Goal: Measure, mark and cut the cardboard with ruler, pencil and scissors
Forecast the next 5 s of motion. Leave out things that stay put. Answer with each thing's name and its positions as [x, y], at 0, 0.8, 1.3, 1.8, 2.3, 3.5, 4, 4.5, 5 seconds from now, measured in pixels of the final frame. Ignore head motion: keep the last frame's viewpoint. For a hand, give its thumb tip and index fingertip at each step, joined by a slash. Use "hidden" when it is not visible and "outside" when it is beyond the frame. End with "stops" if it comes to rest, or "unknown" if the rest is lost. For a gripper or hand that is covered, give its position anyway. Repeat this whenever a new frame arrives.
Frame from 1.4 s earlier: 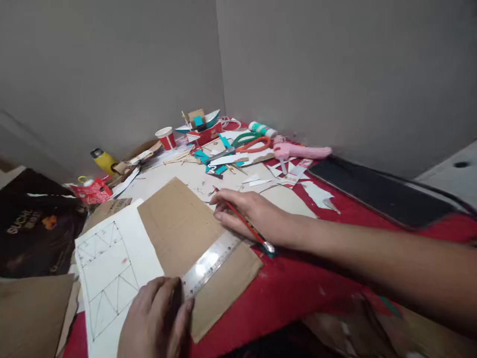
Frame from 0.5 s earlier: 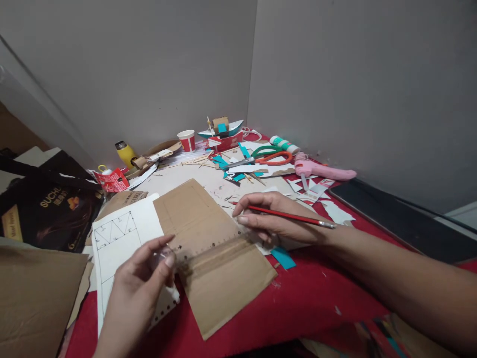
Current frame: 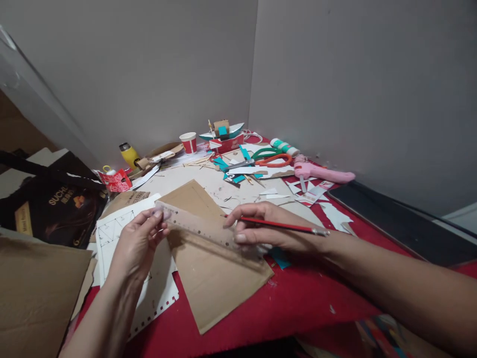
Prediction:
clear plastic ruler: [209, 233] [190, 232] [194, 234] [194, 236] [197, 236] [197, 235] [195, 236] [192, 237] [178, 235]
red pencil: [277, 225] [267, 232] [270, 234] [270, 226] [249, 230] [248, 231] [274, 217] [292, 285] [268, 296]
brown cardboard sheet: [209, 251] [209, 251] [209, 251] [209, 251] [209, 251] [209, 251] [209, 251] [209, 251] [200, 246]
left hand: [162, 211]/[160, 209] [176, 194]/[173, 193] [183, 205]/[179, 196] [195, 219]/[186, 201] [197, 220]/[187, 202] [198, 220]/[187, 202] [196, 220]/[185, 202] [186, 222]/[190, 213] [171, 233]/[170, 231]
right hand: [232, 235]/[227, 228] [227, 225]/[225, 225] [228, 227]/[226, 226] [229, 215]/[222, 216] [219, 248]/[222, 252] [222, 245]/[224, 254] [227, 219]/[224, 227] [247, 258]/[239, 255] [241, 287]/[235, 268]

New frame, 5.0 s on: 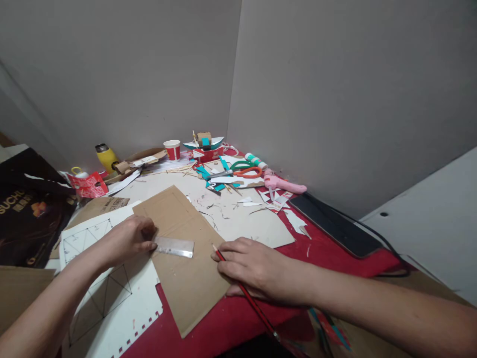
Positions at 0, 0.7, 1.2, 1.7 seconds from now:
clear plastic ruler: [162, 245] [150, 218] [179, 212] [182, 229]
red pencil: [250, 298] [219, 249] [218, 173] [236, 186]
brown cardboard sheet: [185, 255] [169, 227] [175, 213] [175, 213]
left hand: [155, 243]/[153, 240] [150, 222]/[148, 223] [168, 205]/[166, 201] [153, 204]/[147, 196]
right hand: [226, 293]/[220, 275] [199, 247]/[198, 234] [192, 189]/[198, 186] [207, 198]/[214, 199]

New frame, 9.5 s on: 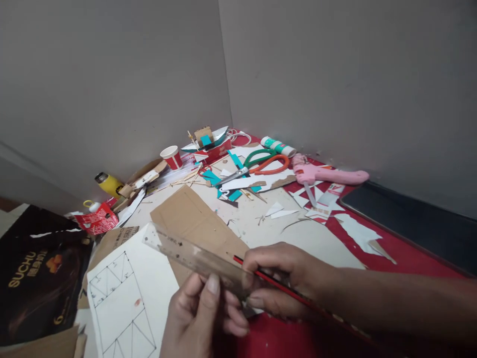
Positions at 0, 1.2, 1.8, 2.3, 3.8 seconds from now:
clear plastic ruler: [198, 261] [184, 244] [184, 240] [183, 241] [211, 236]
red pencil: [298, 296] [294, 270] [299, 272] [305, 269] [310, 240]
left hand: [227, 272]/[235, 293] [183, 229]/[164, 218] [186, 231]/[165, 216] [186, 233]/[164, 216] [206, 236]/[210, 231]
right hand: [248, 303]/[253, 297] [245, 250]/[245, 260] [243, 249]/[243, 259] [246, 247]/[234, 251] [255, 212]/[243, 214]

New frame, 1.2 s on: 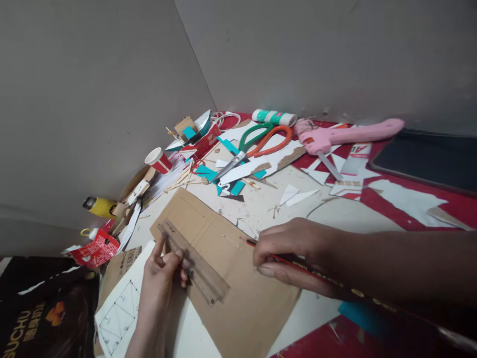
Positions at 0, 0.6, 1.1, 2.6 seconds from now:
clear plastic ruler: [192, 262] [192, 257] [191, 257] [219, 251]
red pencil: [339, 284] [348, 286] [359, 286] [361, 248]
left hand: [185, 248]/[165, 234] [190, 249]/[165, 231] [190, 250]/[165, 232] [213, 253]/[217, 244]
right hand: [265, 265]/[267, 277] [261, 262]/[265, 274] [266, 262]/[251, 269] [265, 214]/[250, 218]

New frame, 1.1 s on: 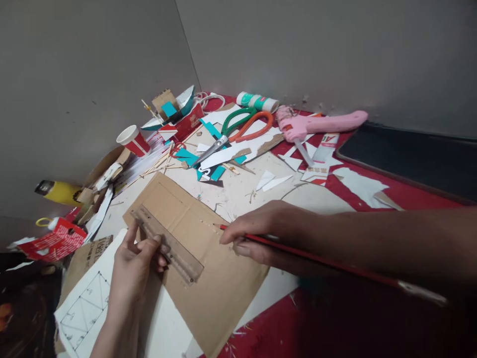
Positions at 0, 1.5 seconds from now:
clear plastic ruler: [166, 245] [194, 237]
red pencil: [320, 262] [329, 226]
left hand: [165, 237]/[138, 220] [188, 239]/[192, 230]
right hand: [239, 245]/[225, 253] [242, 197]/[227, 202]

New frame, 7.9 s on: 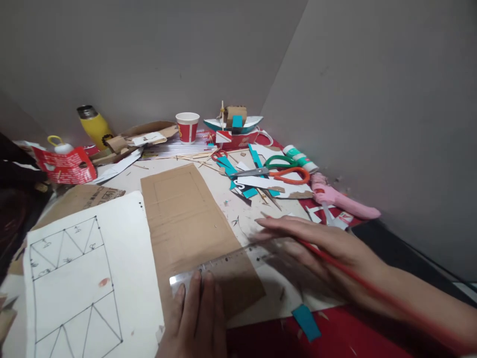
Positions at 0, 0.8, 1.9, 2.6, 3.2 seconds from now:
clear plastic ruler: [222, 266] [210, 274] [214, 272] [218, 269] [220, 268]
red pencil: [358, 280] [200, 240] [213, 227] [244, 219] [254, 220]
left hand: [231, 331]/[219, 287] [223, 320]/[223, 294] [228, 324]/[222, 290] [231, 328]/[220, 287] [234, 330]/[221, 288]
right hand: [289, 238]/[259, 223] [176, 266]/[184, 275] [196, 256]/[208, 264] [223, 244]/[238, 256] [229, 241]/[244, 254]

